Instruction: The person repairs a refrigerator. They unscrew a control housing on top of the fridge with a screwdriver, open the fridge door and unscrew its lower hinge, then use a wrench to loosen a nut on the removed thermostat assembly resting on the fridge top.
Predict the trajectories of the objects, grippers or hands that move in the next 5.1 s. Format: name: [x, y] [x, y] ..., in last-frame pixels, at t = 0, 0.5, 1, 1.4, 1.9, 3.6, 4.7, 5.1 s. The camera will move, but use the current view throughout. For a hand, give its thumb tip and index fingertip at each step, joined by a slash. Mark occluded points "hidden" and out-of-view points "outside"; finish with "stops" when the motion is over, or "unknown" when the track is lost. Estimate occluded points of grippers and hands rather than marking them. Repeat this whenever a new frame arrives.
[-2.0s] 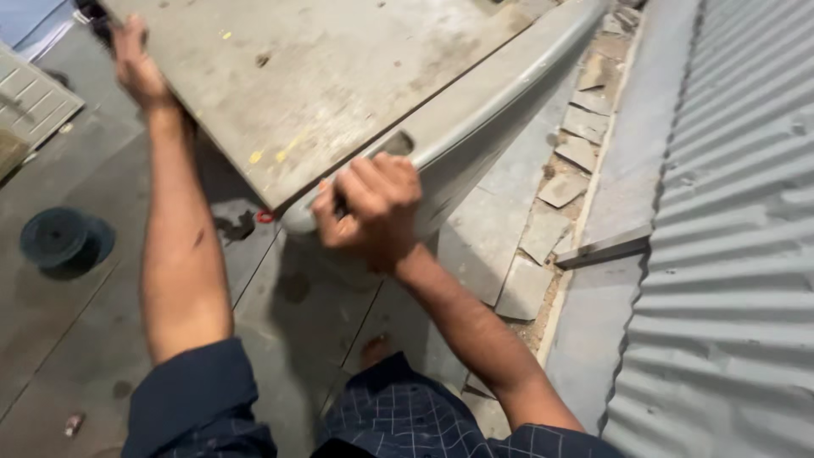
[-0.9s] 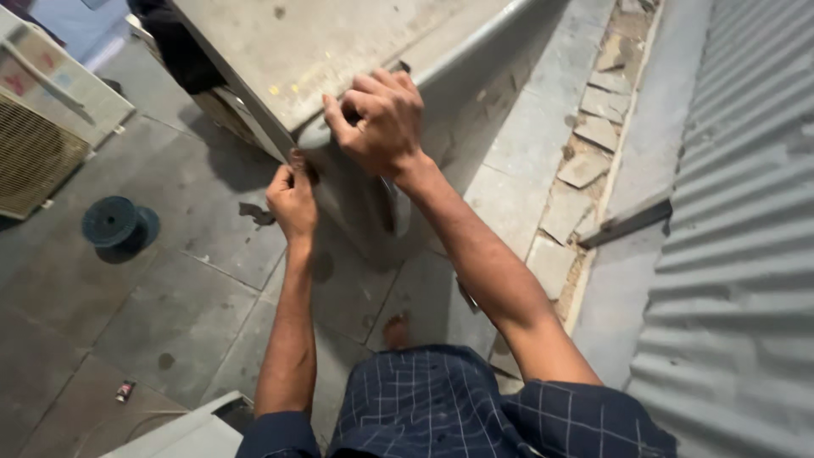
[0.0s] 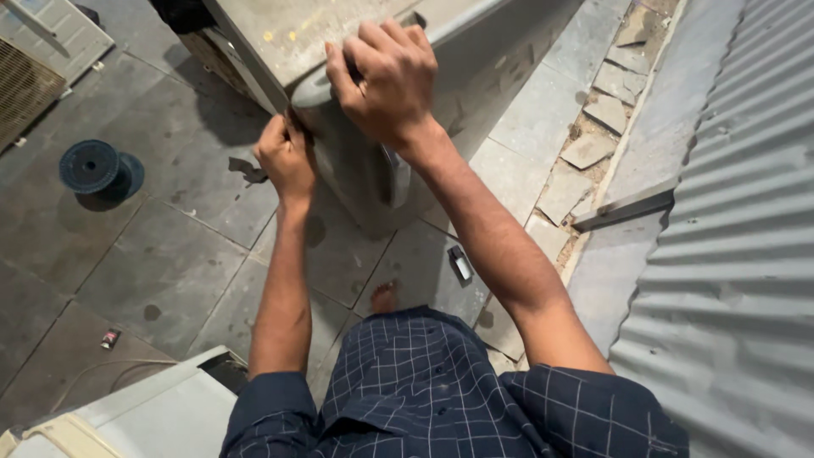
grey refrigerator door: [452, 89] [472, 81] [474, 77] [482, 62] [487, 46] [455, 82] [403, 125] [403, 125]
green-handled screwdriver: hidden hidden hidden hidden hidden hidden [396, 238] [413, 259]
left hand: [291, 103]/[300, 126] [290, 94]/[300, 123] [289, 91]/[302, 113] [296, 100]/[307, 115] [307, 119]/[311, 144] [273, 133]/[290, 152] [399, 206]/[408, 209] [402, 228]/[413, 227]
right hand: [327, 49]/[352, 72] [329, 45]/[350, 65] [331, 46]/[351, 61] [340, 53]/[358, 68] [351, 58]/[375, 75] unknown

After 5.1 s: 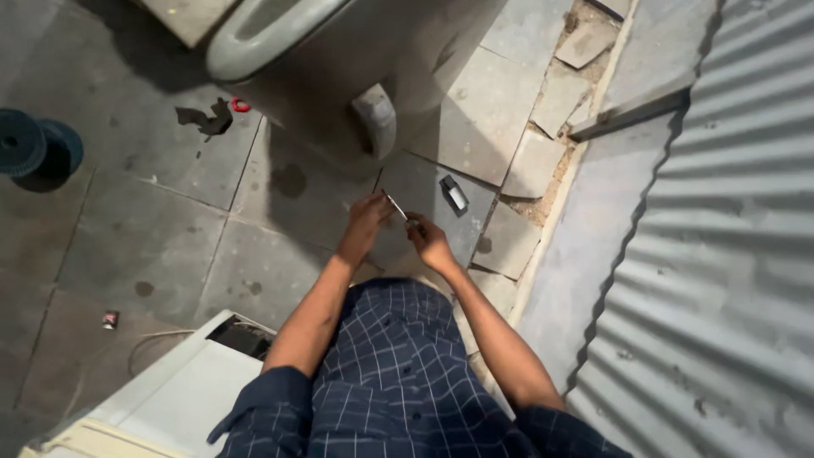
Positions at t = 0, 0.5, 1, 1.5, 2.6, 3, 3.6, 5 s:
grey refrigerator door: [369, 70] [369, 70] [369, 70] [369, 70] [369, 70] [388, 161] [393, 167] [392, 167]
green-handled screwdriver: [406, 216] [405, 209] [399, 182] [393, 174] [385, 163] [391, 165] [390, 171] [380, 159]
left hand: [389, 184]/[400, 181] [379, 182]/[383, 180] [377, 158]/[381, 152] [374, 152]/[378, 142] [362, 150]/[355, 143] [353, 150]/[300, 130] [359, 152]/[320, 144] [355, 146]/[315, 140]
right hand: [401, 216]/[398, 201] [407, 216]/[404, 203] [400, 190]/[400, 178] [393, 180]/[393, 170] [392, 178]/[389, 164] [395, 164]/[385, 159] [395, 166]/[392, 170] [382, 171]/[379, 155]

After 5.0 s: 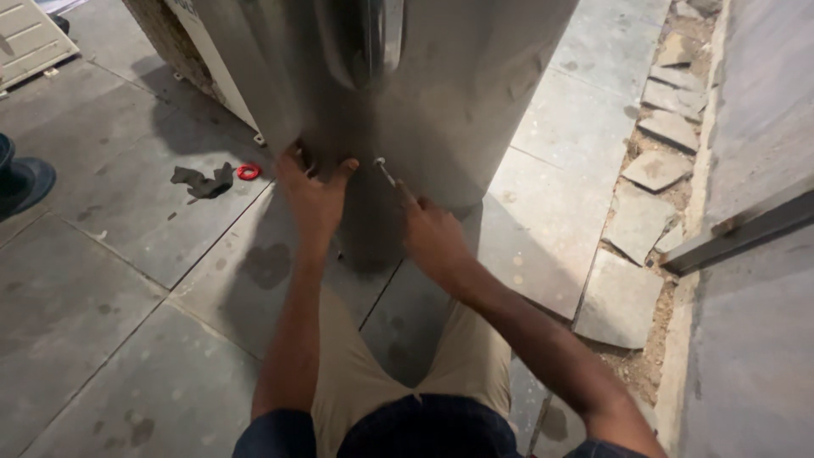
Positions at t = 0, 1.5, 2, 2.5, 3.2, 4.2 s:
grey refrigerator door: [413, 102] outside outside outside outside outside
green-handled screwdriver: [397, 186] [398, 189] [393, 177] [395, 184] [395, 179] [460, 226]
left hand: [359, 152]/[297, 126] [353, 145]/[317, 131] [353, 143]/[319, 127] [352, 143]/[318, 129] [347, 141]/[317, 127] [391, 197]/[345, 188]
right hand: [397, 205]/[396, 180] [395, 201]/[395, 171] [390, 200]/[391, 163] [392, 194]/[391, 172] [394, 188]/[391, 172] [473, 216]/[478, 241]

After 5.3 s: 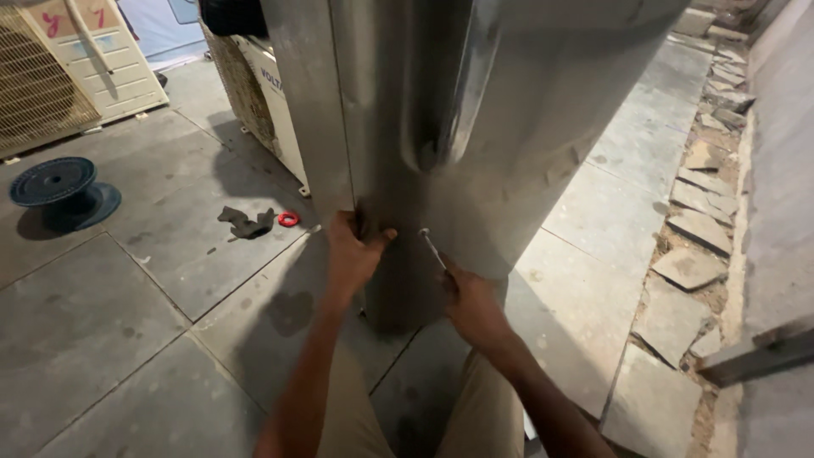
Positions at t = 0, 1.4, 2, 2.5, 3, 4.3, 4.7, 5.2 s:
grey refrigerator door: [477, 134] [479, 145] [564, 208] [636, 243] [670, 266] [711, 331] [698, 318] [697, 303]
green-handled screwdriver: [443, 266] [450, 269] [597, 356] [654, 379] hidden hidden hidden hidden
left hand: [397, 225]/[357, 209] [394, 222]/[365, 214] [491, 345]/[452, 309] [542, 388]/[507, 330] [570, 424]/[557, 365] [556, 421]/[572, 381] [578, 380]/[593, 351] [574, 375]/[592, 350]
right hand: [441, 280]/[438, 254] [462, 260]/[461, 272] [610, 352]/[587, 348] [650, 369]/[641, 376] [739, 365]/[744, 323] [782, 379]/[757, 349] [776, 362]/[747, 333] [748, 364]/[742, 336]

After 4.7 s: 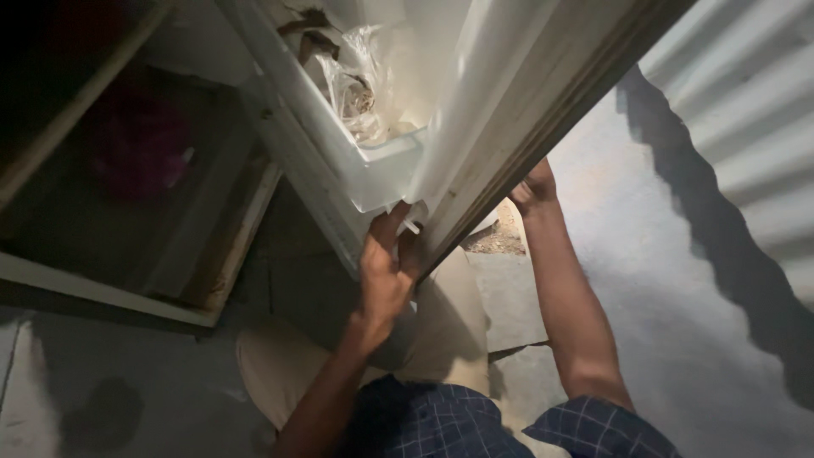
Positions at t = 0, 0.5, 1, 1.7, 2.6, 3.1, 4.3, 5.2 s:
grey refrigerator door: [458, 114] [450, 101] [449, 108] [453, 111] [453, 96] [457, 88] [451, 85] [442, 97]
right hand: [514, 113]/[489, 102] [501, 127]/[487, 107] [499, 118]/[478, 111] [522, 101]/[502, 81] [527, 113]/[508, 89] [530, 105]/[505, 87] [545, 104]/[526, 74] [524, 126]/[520, 98]

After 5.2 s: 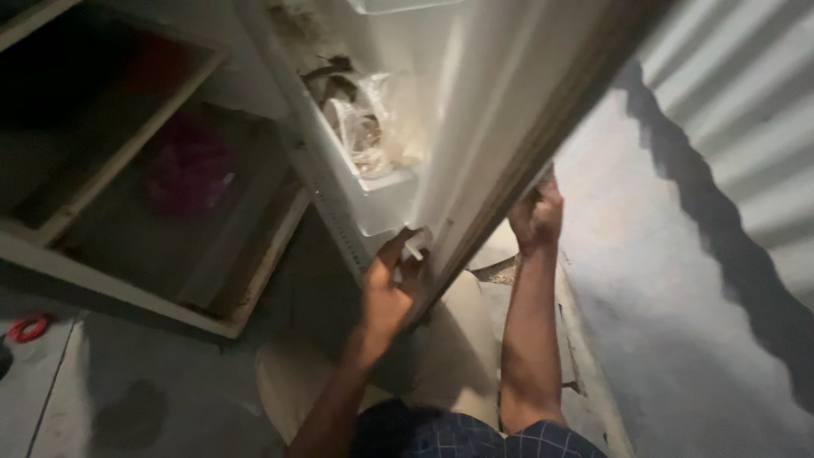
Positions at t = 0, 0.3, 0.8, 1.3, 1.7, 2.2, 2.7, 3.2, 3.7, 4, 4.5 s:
grey refrigerator door: [458, 134] [425, 118] [337, 123] [263, 133] [225, 131] [176, 115] [180, 116] [177, 84] outside outside outside
green-handled screwdriver: hidden [520, 186] [470, 209] [397, 232] [357, 243] [260, 253] [256, 256] [306, 256] [267, 259] [278, 278] [465, 172]
left hand: [416, 256]/[412, 231] [402, 250]/[398, 225] [308, 261]/[318, 233] [199, 261]/[213, 242] [183, 292]/[157, 256] [142, 276]/[43, 306] [153, 278]/[87, 285] [206, 290]/[147, 301] [156, 275]/[100, 276] [169, 263]/[132, 271] [469, 184]/[448, 207]
right hand: [539, 162]/[535, 135] [543, 161]/[544, 145] [481, 184]/[481, 182] [414, 237]/[418, 220] [373, 248]/[379, 237] [272, 257]/[271, 243] [271, 267]/[263, 252] [319, 257]/[306, 249] [264, 265]/[258, 249] [270, 248]/[274, 243] [418, 103]/[420, 148]

